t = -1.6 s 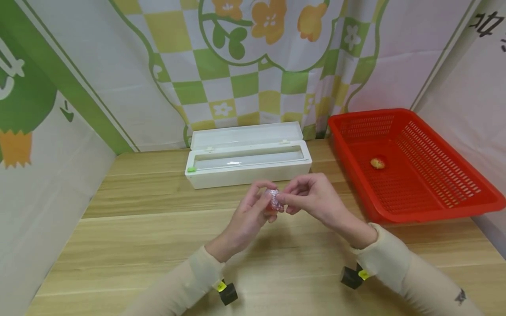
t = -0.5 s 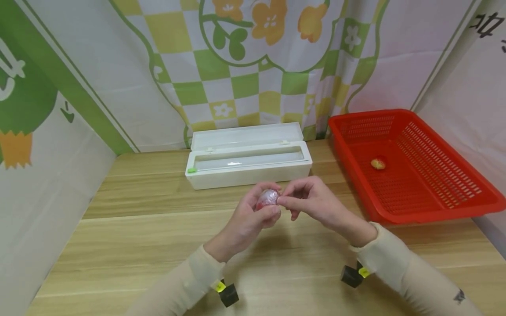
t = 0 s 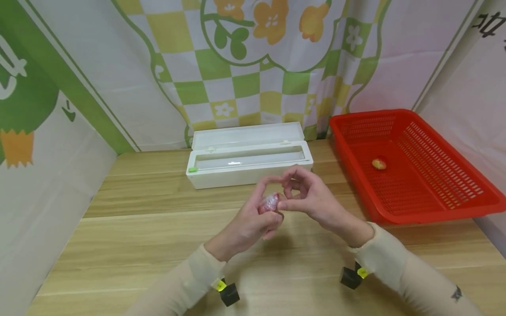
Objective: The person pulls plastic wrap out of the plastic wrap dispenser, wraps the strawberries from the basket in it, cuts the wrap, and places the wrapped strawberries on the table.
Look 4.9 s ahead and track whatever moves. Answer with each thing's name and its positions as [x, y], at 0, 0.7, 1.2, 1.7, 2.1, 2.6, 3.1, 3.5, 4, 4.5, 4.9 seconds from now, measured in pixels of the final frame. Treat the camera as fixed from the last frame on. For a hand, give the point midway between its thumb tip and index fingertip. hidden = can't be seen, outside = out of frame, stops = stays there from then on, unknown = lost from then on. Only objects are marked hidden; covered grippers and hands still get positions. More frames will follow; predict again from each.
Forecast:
plastic-wrapped strawberry: [271, 204] [274, 202] [271, 196] [272, 198] [272, 200] [269, 202] [267, 203] [266, 205] [269, 208] [265, 217] [256, 214]
left hand: [275, 198] [277, 198] [271, 196] [270, 199] [270, 199] [269, 203] [267, 204] [265, 206] [263, 208] [257, 215] [246, 213]
right hand: [272, 192] [269, 198] [270, 192] [269, 193] [269, 196] [268, 199] [267, 200] [266, 201] [268, 204] [264, 212] [263, 206]

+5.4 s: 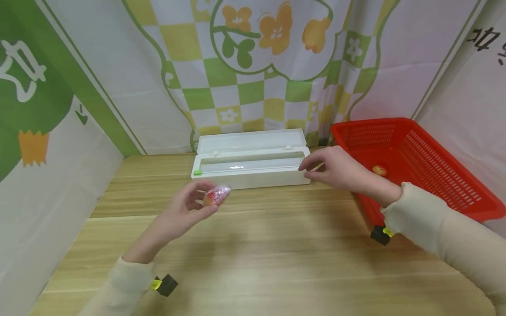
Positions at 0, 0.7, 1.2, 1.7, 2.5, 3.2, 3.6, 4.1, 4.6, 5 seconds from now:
plastic-wrapped strawberry: [217, 195] [162, 184] [154, 191] [157, 197] [160, 200] stops
left hand: [211, 196] [158, 184] [152, 190] [154, 196] [156, 197] [155, 190] [164, 172] [199, 164] [211, 164] [214, 164]
right hand: [294, 174] [300, 168] [300, 172] [300, 173] [300, 173] [300, 172] [301, 172] [300, 163] [292, 158] [290, 159]

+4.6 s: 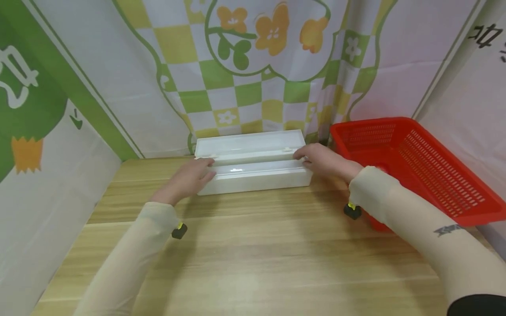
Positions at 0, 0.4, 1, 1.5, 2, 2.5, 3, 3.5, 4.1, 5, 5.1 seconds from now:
clear plastic wrap sheet: hidden hidden [253, 165] [253, 165] [252, 164] [252, 162] [252, 159] [251, 153] [249, 141] [246, 117] [246, 114]
left hand: [209, 167] [211, 167] [208, 166] [205, 165] [203, 164] [203, 162] [201, 157] [196, 148] [189, 125] [172, 79] [168, 71]
right hand: [291, 159] [289, 161] [288, 159] [287, 156] [287, 155] [288, 153] [290, 149] [290, 140] [295, 116] [300, 66] [302, 59]

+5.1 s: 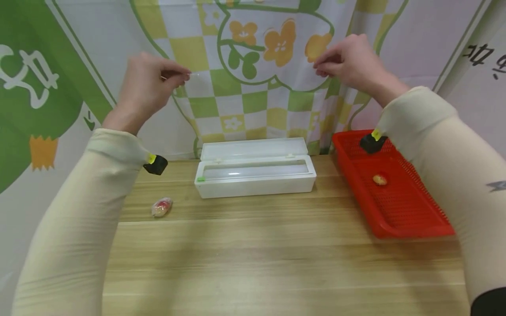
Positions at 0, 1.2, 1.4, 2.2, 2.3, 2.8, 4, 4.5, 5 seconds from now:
clear plastic wrap sheet: [254, 120] [254, 116] [255, 115] [256, 133] [256, 138] [261, 165] [263, 227] [262, 232] [262, 236]
left hand: [184, 78] [172, 69] [170, 68] [161, 112] [160, 121] [159, 176] [191, 293] [201, 294] [207, 288]
right hand: [308, 70] [321, 57] [324, 55] [341, 88] [344, 95] [356, 147] [341, 262] [326, 272] [315, 273]

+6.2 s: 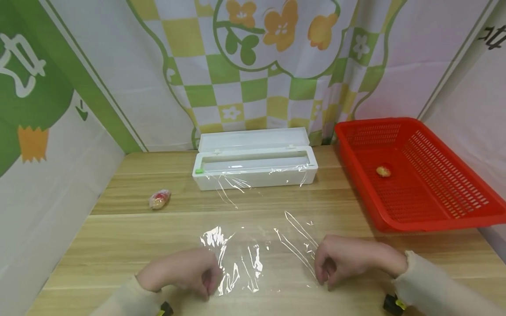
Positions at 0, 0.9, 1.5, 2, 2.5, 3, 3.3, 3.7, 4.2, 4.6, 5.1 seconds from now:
right hand: [317, 282] [321, 282] [321, 284] [330, 247] [354, 184] [369, 148] [370, 147] [372, 150] [370, 160] [369, 164] [369, 169]

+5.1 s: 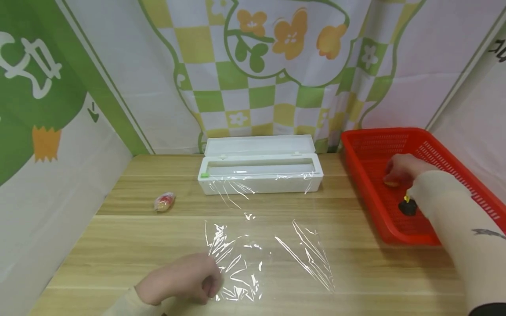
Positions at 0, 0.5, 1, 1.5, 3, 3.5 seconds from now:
red strawberry: [391, 181] [392, 181] [396, 174] [401, 164] [311, 195] [288, 229]
right hand: [376, 177] [375, 175] [377, 169] [381, 159] [298, 200] [277, 231]

